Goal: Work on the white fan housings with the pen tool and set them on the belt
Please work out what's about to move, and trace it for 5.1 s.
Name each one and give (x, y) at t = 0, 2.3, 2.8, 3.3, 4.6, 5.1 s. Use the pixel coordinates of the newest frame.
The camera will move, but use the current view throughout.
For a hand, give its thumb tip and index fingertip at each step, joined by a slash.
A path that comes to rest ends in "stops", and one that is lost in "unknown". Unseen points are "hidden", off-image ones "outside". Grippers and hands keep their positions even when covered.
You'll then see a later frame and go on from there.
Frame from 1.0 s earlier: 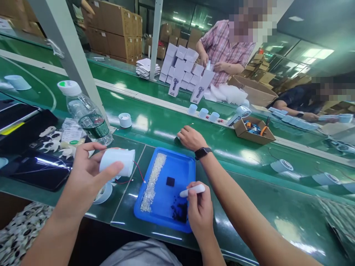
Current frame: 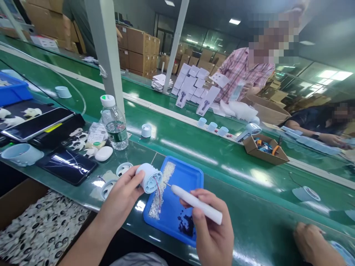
white pen tool: (195, 204) hidden hidden (197, 193) (181, 198) (197, 203)
white cylindrical fan housing: (149, 178) (163, 175) (155, 144) (156, 134) (186, 147) (186, 147)
white cylindrical fan housing: (146, 130) (146, 130) (146, 130) (146, 130) (132, 180) (127, 185)
left hand: (145, 171)/(148, 166) (187, 170)/(177, 164) (165, 154)/(166, 138) (162, 137)/(162, 131) (138, 179)/(129, 184) (123, 180)/(127, 172)

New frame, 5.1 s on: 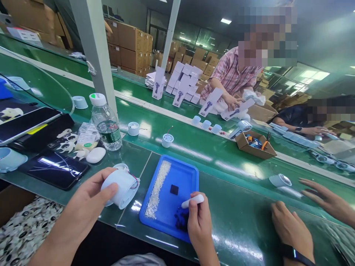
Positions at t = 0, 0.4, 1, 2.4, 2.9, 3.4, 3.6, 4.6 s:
white pen tool: (192, 201) (194, 200) (180, 208) hidden hidden (196, 194) (189, 189) (175, 191)
white cylindrical fan housing: (121, 188) (119, 186) (124, 187) hidden (180, 140) (201, 142) stops
white cylindrical fan housing: (134, 129) (134, 129) (134, 129) (134, 129) (134, 129) (161, 137) (161, 133) (120, 158)
left hand: (116, 183)/(120, 174) (119, 180)/(118, 174) (126, 179)/(128, 175) (156, 185)/(149, 167) (171, 148)/(172, 135) (161, 138)/(161, 133) (161, 138)/(161, 129) (123, 160)/(114, 148)
right hand: (195, 199)/(189, 198) (196, 198)/(192, 195) (183, 212)/(185, 204) unknown

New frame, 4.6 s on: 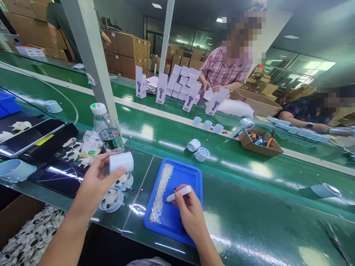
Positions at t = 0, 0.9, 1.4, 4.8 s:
white pen tool: (179, 194) (199, 205) (190, 202) hidden
white cylindrical fan housing: (121, 163) (123, 168) (124, 168) (177, 193)
left hand: (125, 165)/(116, 154) (126, 169)/(120, 157) (121, 167)/(117, 159) (168, 184)/(157, 179)
right hand: (176, 191)/(175, 192) (195, 203)/(194, 205) (187, 203)/(186, 204) unknown

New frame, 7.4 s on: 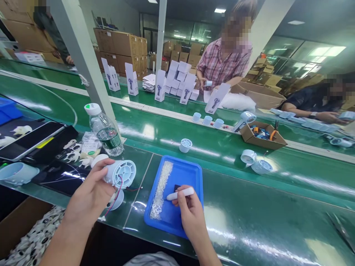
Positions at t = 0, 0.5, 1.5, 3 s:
white pen tool: (180, 194) (182, 195) (181, 198) (196, 192)
white cylindrical fan housing: (120, 174) (120, 180) stops
left hand: (110, 167)/(111, 161) (115, 172)/(117, 169) (116, 176)/(119, 173) (123, 173)/(130, 168)
right hand: (180, 190)/(177, 191) (181, 191)/(179, 192) (180, 196)/(177, 196) (190, 189)/(189, 188)

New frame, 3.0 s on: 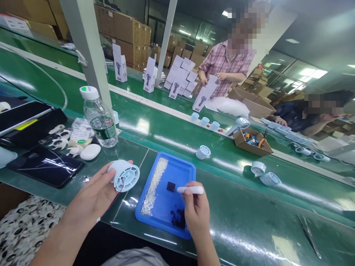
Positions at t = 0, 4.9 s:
white cylindrical fan housing: (124, 176) (196, 189)
left hand: (118, 166)/(125, 161) (200, 183)/(190, 181)

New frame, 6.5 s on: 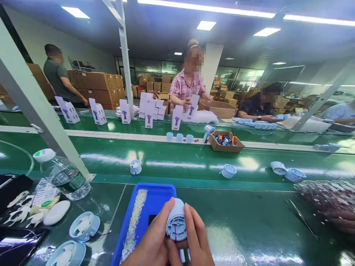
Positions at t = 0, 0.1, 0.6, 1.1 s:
white cylindrical fan housing: (177, 220) (180, 224) (186, 222) (197, 226)
left hand: (175, 201)/(182, 213) (178, 202)/(185, 215) (183, 203)/(189, 211) (187, 206)/(199, 217)
right hand: (176, 237)/(186, 209) (178, 237)/(188, 209) (186, 236)/(190, 204) (195, 235)/(202, 205)

